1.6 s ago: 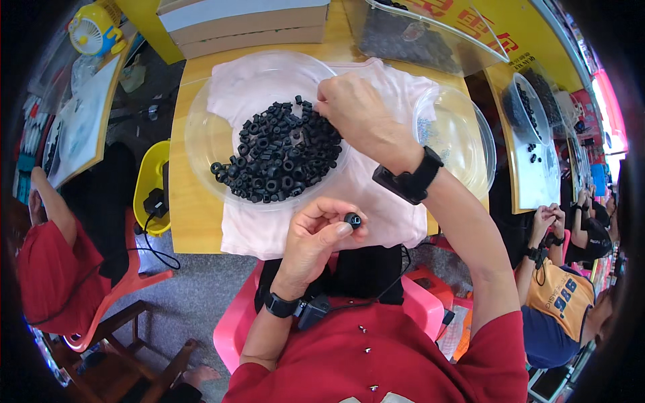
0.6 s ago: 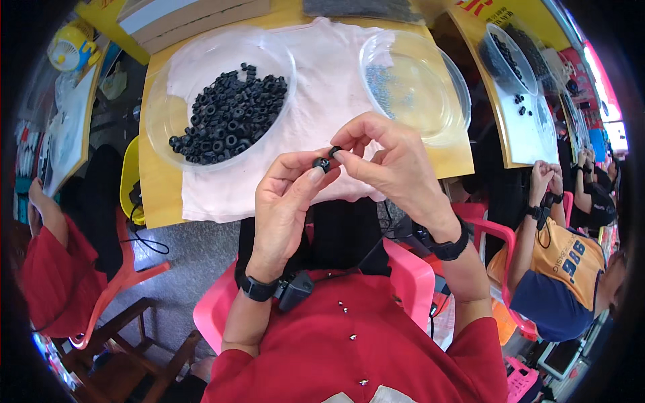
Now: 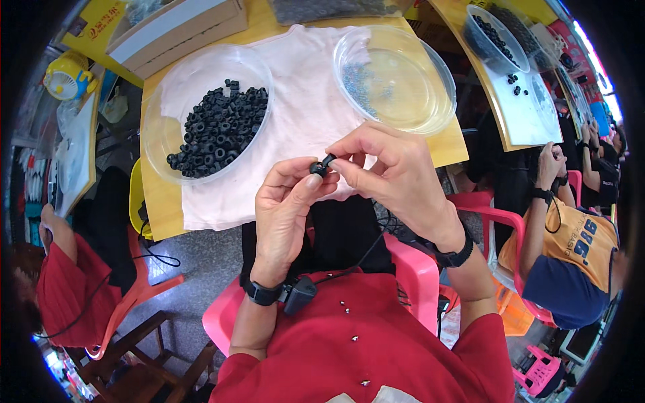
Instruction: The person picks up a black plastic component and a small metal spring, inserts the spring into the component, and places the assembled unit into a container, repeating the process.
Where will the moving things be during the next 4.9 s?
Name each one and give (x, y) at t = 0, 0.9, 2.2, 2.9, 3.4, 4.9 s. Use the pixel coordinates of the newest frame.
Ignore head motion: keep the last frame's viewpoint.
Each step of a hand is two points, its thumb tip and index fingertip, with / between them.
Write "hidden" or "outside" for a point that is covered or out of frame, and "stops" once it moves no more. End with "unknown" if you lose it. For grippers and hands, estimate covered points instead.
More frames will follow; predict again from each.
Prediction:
left hand: (311, 177)/(311, 159) (313, 176)/(317, 164) (312, 174)/(317, 164) (307, 176)/(310, 165) (310, 164)/(313, 155) (308, 180)/(323, 188)
right hand: (341, 167)/(343, 157) (338, 166)/(344, 161) (334, 165)/(337, 157) (326, 181)/(333, 170) (325, 177)/(325, 157) (315, 195)/(333, 178)

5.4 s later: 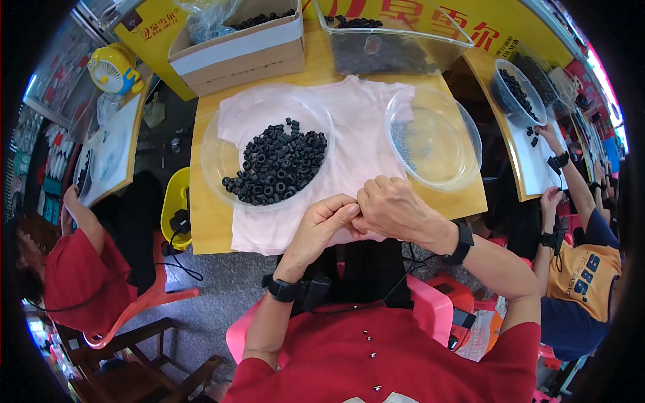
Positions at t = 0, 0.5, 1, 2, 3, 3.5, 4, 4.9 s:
black plastic housing: hidden (357, 204) (398, 4) hidden hidden hidden hidden hidden
black plastic housing: hidden hidden hidden (269, 166) (319, 196) (346, 212) (358, 227) (328, 208)
small metal spring: hidden hidden hidden hidden (357, 204) (366, 204) (367, 225) (330, 207)
left hand: (352, 206)/(364, 213) (347, 202)/(361, 208) (252, 173)/(249, 167) (265, 170)/(262, 162) (351, 210)/(353, 200) (342, 219)/(342, 203) (353, 235)/(354, 216) (318, 214)/(324, 198)
right hand: (361, 216)/(373, 203) (355, 210)/(371, 205) (393, 21)/(385, 9) (435, 151)/(432, 145) (367, 205)/(367, 202) (378, 210)/(378, 202) (377, 230)/(379, 223) (306, 112)/(305, 108)

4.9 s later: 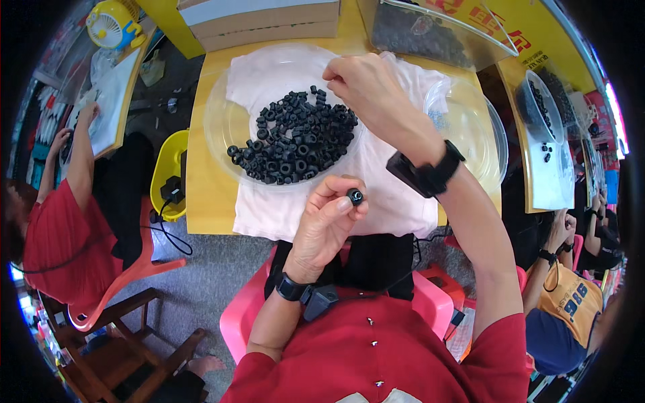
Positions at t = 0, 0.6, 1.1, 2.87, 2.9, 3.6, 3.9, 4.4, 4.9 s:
black plastic housing: (355, 196) (370, 206) (354, 188) (368, 201) (369, 201) (383, 203) (386, 200) (382, 195) (383, 193)
small metal spring: (357, 195) (372, 205) (355, 187) (370, 199) (370, 199) hidden hidden hidden hidden
small black plastic cap: hidden hidden (389, 185) (395, 184) (396, 184) (392, 198) (396, 193) (396, 192) (394, 187)
left hand: (343, 202)/(350, 185) (360, 211)/(367, 194) (344, 194)/(351, 177) (360, 208)/(364, 191) (361, 210)/(365, 193) (377, 210)/(379, 195) (380, 208)/(381, 193) (378, 202)/(378, 187) (377, 197)/(380, 186)
right hand: (337, 82)/(336, 77) (322, 90)/(326, 82) (395, 190)/(395, 183) (403, 190)/(400, 183) (409, 189)/(404, 181) (404, 205)/(401, 194) (408, 203)/(403, 195) (406, 198)/(407, 191) (405, 192)/(408, 187)

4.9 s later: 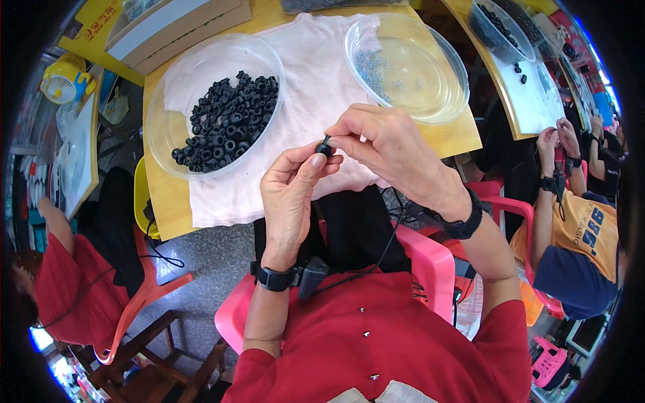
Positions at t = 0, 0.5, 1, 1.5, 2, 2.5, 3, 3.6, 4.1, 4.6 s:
left hand: (317, 156)/(320, 144) (314, 154)/(317, 140) (317, 159)/(318, 146) (306, 151)/(307, 142) (322, 150)/(322, 145) (330, 151)/(330, 152) (330, 154)/(330, 146) (340, 164)/(352, 172) (333, 133)/(345, 145) (307, 156)/(326, 149)
right hand: (340, 141)/(344, 135) (339, 139)/(342, 133) (336, 146)/(348, 144) (331, 163)/(333, 154) (337, 164)/(337, 151) (337, 165)/(326, 135) (338, 155)/(341, 146) (345, 173)/(356, 163) (352, 139)/(357, 127) (321, 162)/(337, 150)

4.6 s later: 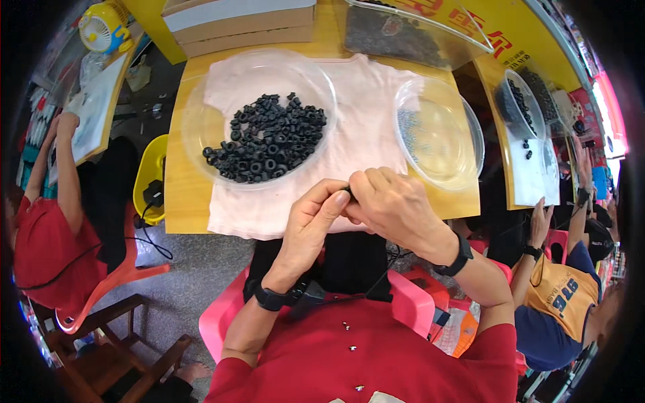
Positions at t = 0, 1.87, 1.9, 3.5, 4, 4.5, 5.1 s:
right hand: (348, 201)/(367, 195) (355, 210)/(373, 204) (355, 211)/(372, 205) (553, 311)/(573, 268) (607, 267)/(613, 235) (581, 244)/(582, 228) (550, 213)/(551, 205)

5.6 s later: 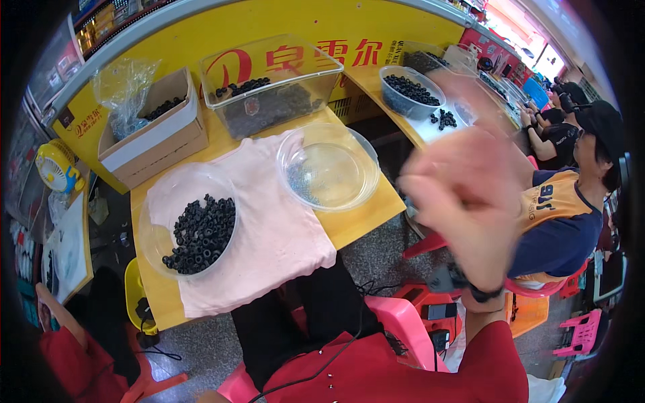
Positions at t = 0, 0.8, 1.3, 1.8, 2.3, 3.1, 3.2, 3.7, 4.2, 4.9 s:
black plastic housing: hidden hidden hidden hidden (242, 250) (276, 269) (276, 270) (265, 280) (255, 290) (251, 293)
small metal spring: hidden hidden hidden hidden hidden (275, 263) (273, 266) (264, 278) (255, 289) (252, 292)
left hand: (103, 378)/(83, 340) (199, 270)/(174, 239) (214, 249)/(203, 227) (201, 251)/(197, 235) (238, 259)/(238, 237) (276, 277)/(270, 261) (277, 279)/(270, 262) (246, 272)/(251, 259) (251, 296)/(252, 283) (248, 299)/(248, 286)
right hand: (412, 214)/(409, 198) (323, 201)/(315, 196) (329, 196)/(326, 189) (332, 190)/(325, 186) (345, 182)/(345, 180) (290, 263)/(279, 253) (289, 268)/(277, 258) (259, 270)/(243, 252) (215, 209)/(215, 203) (277, 237)/(276, 229)

